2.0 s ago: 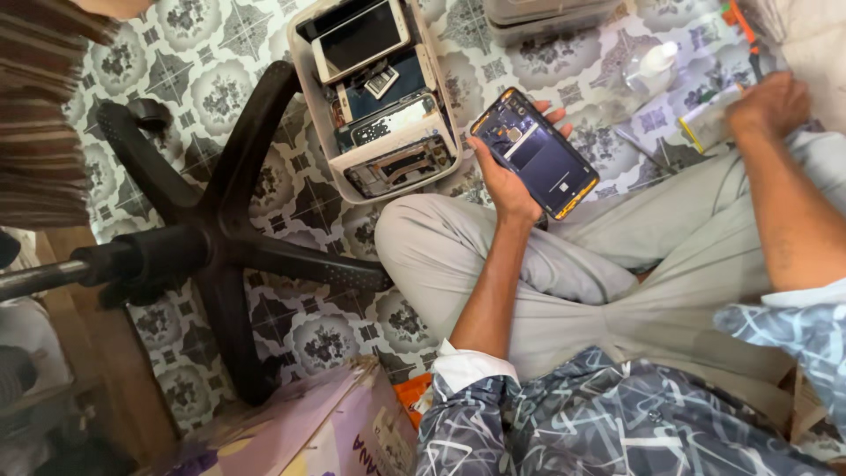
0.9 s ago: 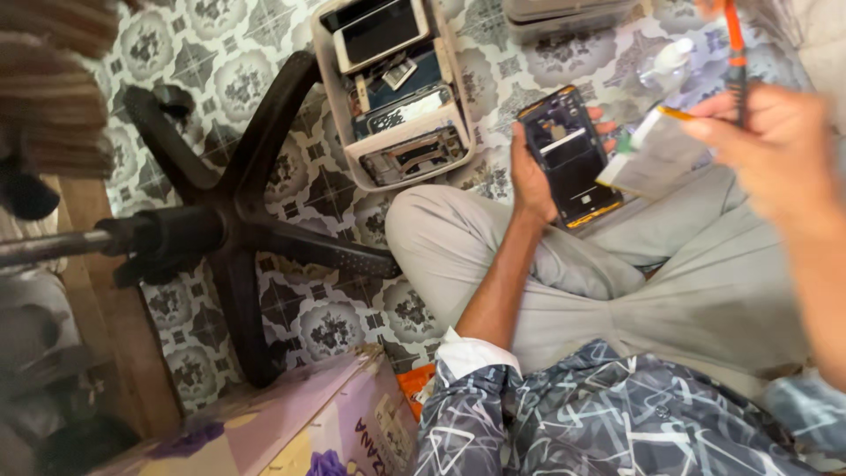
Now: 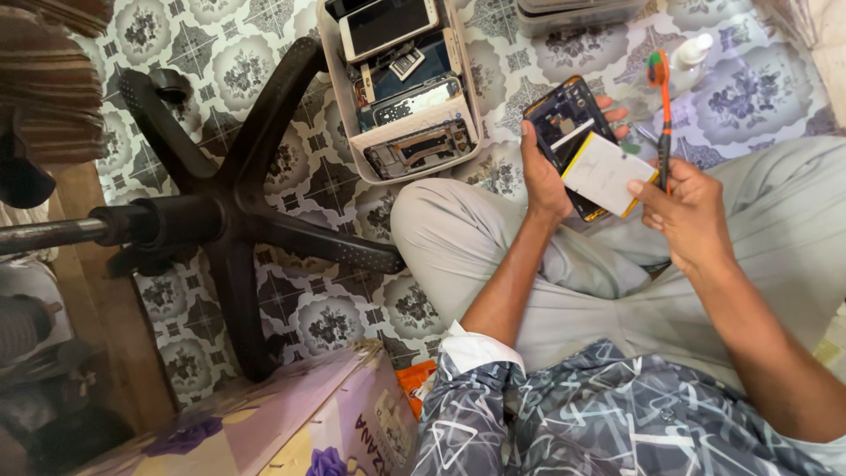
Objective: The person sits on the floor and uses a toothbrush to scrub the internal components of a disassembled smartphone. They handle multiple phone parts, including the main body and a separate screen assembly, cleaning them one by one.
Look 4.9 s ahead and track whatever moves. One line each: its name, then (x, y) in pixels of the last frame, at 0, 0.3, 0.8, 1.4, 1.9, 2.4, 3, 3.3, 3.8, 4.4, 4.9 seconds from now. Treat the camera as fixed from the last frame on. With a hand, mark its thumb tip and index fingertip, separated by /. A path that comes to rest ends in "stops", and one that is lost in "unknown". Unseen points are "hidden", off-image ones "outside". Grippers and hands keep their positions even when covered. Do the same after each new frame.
black opened smartphone body: (575, 143) (576, 143) (581, 143) (587, 150) (617, 178) (613, 170) (613, 163) (615, 165) (620, 171) (635, 175) (662, 179)
white phone battery with yellow edges: (609, 173) (613, 174) (610, 190) (623, 189) (624, 171) (613, 154) (610, 135) (610, 141) (615, 147) (633, 153) (665, 156)
orange and black toothbrush: (665, 119) (676, 120) (616, 287) (673, 239) (598, 110) (620, 166) (605, 144) (712, 119) (672, 109) (684, 118) (739, 120)
left hand: (518, 121)/(597, 104) (519, 122)/(595, 100) (520, 120)/(591, 96) (526, 119)/(595, 100) (577, 130)/(622, 134) (564, 128)/(633, 121) (572, 130)/(617, 133) (591, 139)/(627, 131) (607, 140)/(610, 130) (604, 140)/(626, 121) (635, 170)/(637, 134)
right hand: (629, 187)/(638, 169) (633, 185)/(645, 165) (644, 221)/(636, 214) (665, 188)/(661, 187) (627, 137)/(628, 110) (626, 190)/(638, 148) (620, 179)/(626, 135) (654, 153)/(671, 137) (643, 161)/(653, 161) (648, 166)/(657, 173) (682, 175)/(688, 169)

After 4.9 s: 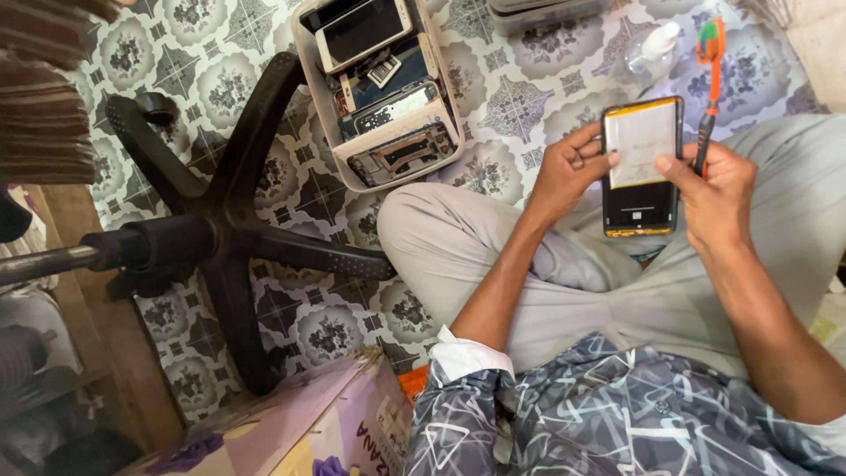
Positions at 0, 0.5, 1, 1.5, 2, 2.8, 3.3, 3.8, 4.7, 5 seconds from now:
black opened smartphone body: (641, 167) (644, 166) (660, 187) outside hidden hidden hidden hidden hidden hidden
white phone battery with yellow edges: (642, 143) (647, 143) (661, 165) outside hidden hidden hidden hidden hidden hidden
orange and black toothbrush: (713, 103) (716, 104) (722, 132) hidden hidden (715, 133) (714, 128) (583, 143) (614, 133) (548, 124)
phone screen assembly with orange flex cable: (385, 77) (385, 77) (385, 77) (385, 77) (385, 77) (387, 68) (348, 40) (526, 162) (572, 152) (529, 140)
thin metal tweezers: (644, 135) (644, 135) (644, 135) (644, 135) (644, 135) (644, 135) (644, 135) (644, 135) (644, 135) (626, 129)
left hand: (613, 159)/(614, 122) (610, 149)/(619, 120) (630, 171)/(633, 142) (590, 122)/(594, 99) (532, 121)/(533, 104) (380, 82)/(349, 96) (310, 55)/(292, 45) (442, 115)/(507, 97) (533, 120)/(596, 116) (481, 119)/(549, 101)
right hand: (659, 161)/(666, 155) (664, 165)/(670, 159) (689, 186)/(696, 187) outside (747, 190)/(752, 189) (707, 152)/(703, 150) (707, 157)/(703, 151) (582, 182)/(577, 169) (623, 157)/(607, 162) (630, 144)/(638, 131)

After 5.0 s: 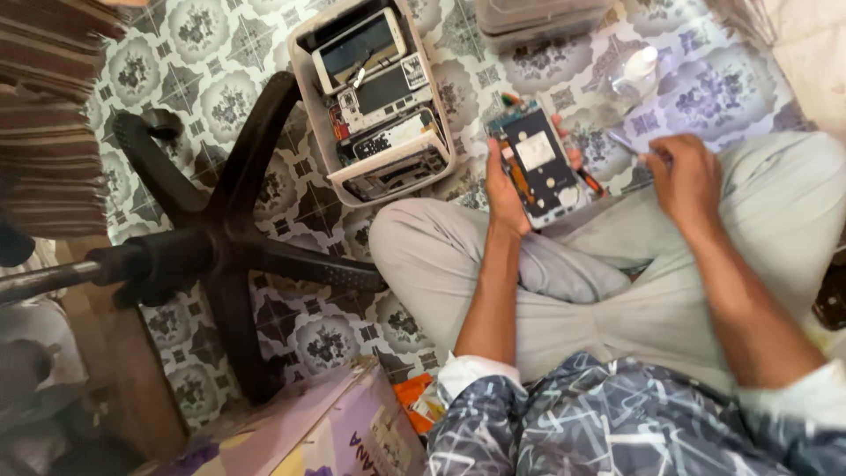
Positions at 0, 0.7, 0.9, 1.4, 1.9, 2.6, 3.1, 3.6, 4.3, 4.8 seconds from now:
orange and black toothbrush: (555, 145) (568, 139) (573, 147) (568, 142) (584, 144) (593, 158) (599, 154) (574, 145) (564, 130) (556, 134)
phone screen assembly with orange flex cable: (537, 161) (554, 158) (559, 166) (554, 160) (569, 163) (576, 177) (585, 169) (564, 163) (557, 150) (551, 152)
thin metal tweezers: (632, 148) (618, 149) (605, 120) (597, 130) (608, 127) (621, 183) (610, 188) (599, 192) (602, 196) (593, 214)
left hand: (489, 139)/(556, 123) (504, 141)/(568, 125) (512, 140)/(583, 139) (514, 139)/(580, 140) (529, 141)/(578, 138) (542, 147)/(589, 148) (544, 145)/(596, 149) (517, 145)/(588, 138) (503, 144)/(573, 128) (499, 145)/(568, 127)
right hand: (635, 163)/(644, 151) (625, 177)/(618, 157) (619, 130)/(610, 123) (613, 149)/(606, 134) (607, 149)/(609, 129) (643, 185)/(630, 165) (634, 168)/(624, 148) (628, 215)/(616, 186) (615, 213)/(607, 202) (612, 218)/(607, 213)

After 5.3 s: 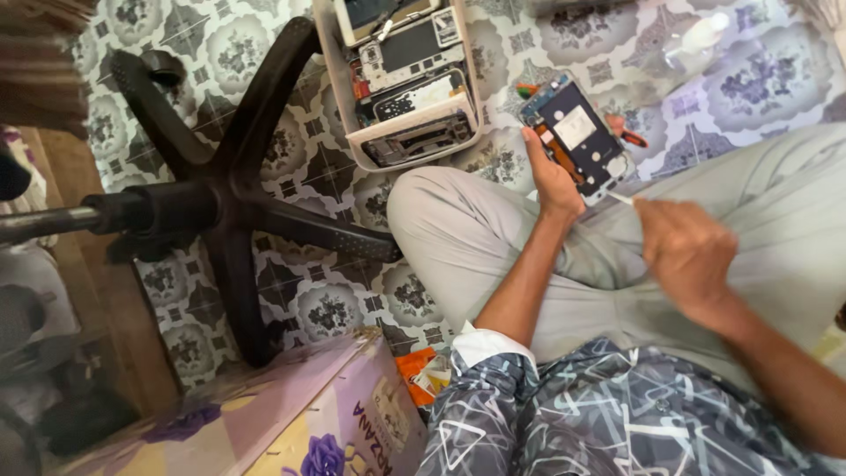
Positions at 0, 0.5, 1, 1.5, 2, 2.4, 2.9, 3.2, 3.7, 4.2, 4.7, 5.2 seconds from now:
orange and black toothbrush: (583, 118) (593, 123) (600, 121) (613, 131) (610, 132) (607, 132) (612, 125) (619, 120) (622, 123) (623, 132) (604, 119) (606, 119)
phone screen assembly with orange flex cable: (576, 138) (580, 145) (591, 143) (600, 148) (609, 154) (603, 156) (608, 151) (604, 147) (603, 147) (607, 152) (591, 139) (597, 145)
thin metal tweezers: (624, 200) (595, 164) (610, 185) (611, 172) (618, 119) (603, 126) (618, 155) (627, 172) (585, 167) (599, 196) (592, 190) hidden
left hand: (519, 130)/(589, 110) (529, 132)/(601, 118) (539, 130)/(607, 121) (555, 135)/(604, 126) (563, 139)/(611, 127) (563, 137)/(606, 131) (558, 135)/(606, 130) (558, 128)/(628, 124) (557, 137)/(610, 126) (555, 131)/(618, 131) (541, 126)/(615, 119) (551, 132)/(595, 126)
right hand: (650, 203)/(646, 204) (623, 171)/(610, 157) (638, 207)/(620, 177) (638, 192)/(622, 162) (642, 138)/(638, 126) (630, 139)/(622, 124) (640, 167)/(627, 147) (663, 193)/(648, 182) (617, 185)/(600, 160) (626, 221)/(606, 190) (624, 225)/(606, 193) (624, 165)/(605, 143)

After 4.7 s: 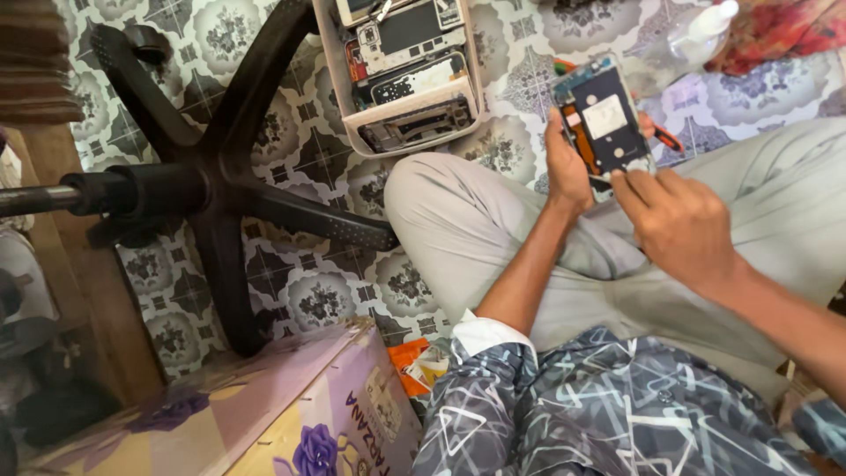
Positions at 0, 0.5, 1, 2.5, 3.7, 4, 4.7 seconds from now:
thin metal tweezers: (605, 178) hidden hidden (621, 177) (647, 143) (645, 143) (640, 144)
left hand: (553, 112)/(630, 107) (562, 119)/(607, 114) (564, 124)/(605, 121) (546, 114)/(621, 104) (549, 121)/(622, 114) (556, 119)/(599, 104) (564, 117)/(606, 111)
right hand: (637, 214)/(620, 182) (641, 153)/(622, 130) (626, 147)/(615, 122) (666, 183)/(655, 169) (674, 157)/(668, 148) (659, 125)/(652, 97) (670, 173)/(655, 150)

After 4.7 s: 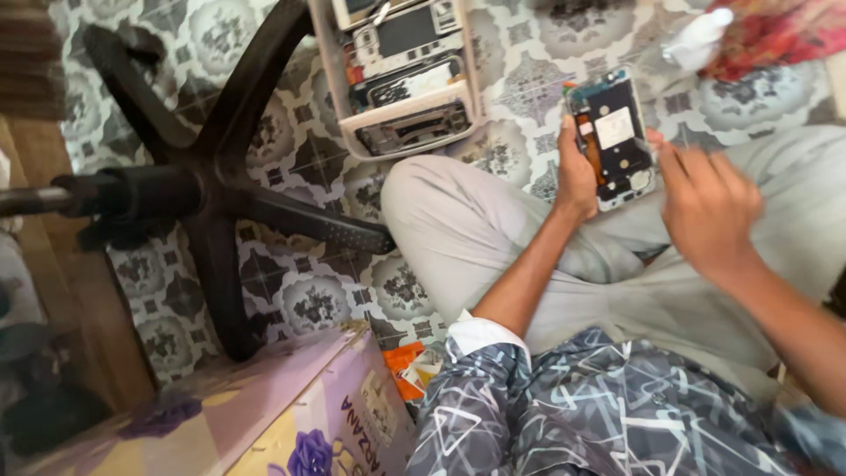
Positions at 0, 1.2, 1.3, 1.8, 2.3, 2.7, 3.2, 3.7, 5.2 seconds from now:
orange and black toothbrush: (619, 120) (669, 104) (684, 123) (603, 152) (606, 148) (607, 149) (619, 195) (633, 215) (640, 212)
phone screen assembly with orange flex cable: (612, 139) (587, 125) (588, 124) (596, 132) (600, 137) (607, 131) (601, 141) (606, 133) (577, 117)
thin metal tweezers: (645, 148) (674, 155) stops
left hand: (565, 120)/(607, 114) (540, 107)/(601, 97) (539, 104)/(611, 95) (547, 109)/(619, 97) (550, 108)/(629, 102) (552, 109)/(636, 107) (556, 109)/(630, 102) (552, 109)/(621, 97) (516, 113)/(582, 85)
right hand: (672, 178)/(657, 155) (690, 131)/(685, 126) (694, 155)/(695, 149) (650, 168)/(636, 155) (646, 167)/(632, 141) (653, 172)/(636, 149) (650, 208)/(636, 179) (661, 241)/(647, 213) (675, 243)/(663, 223)

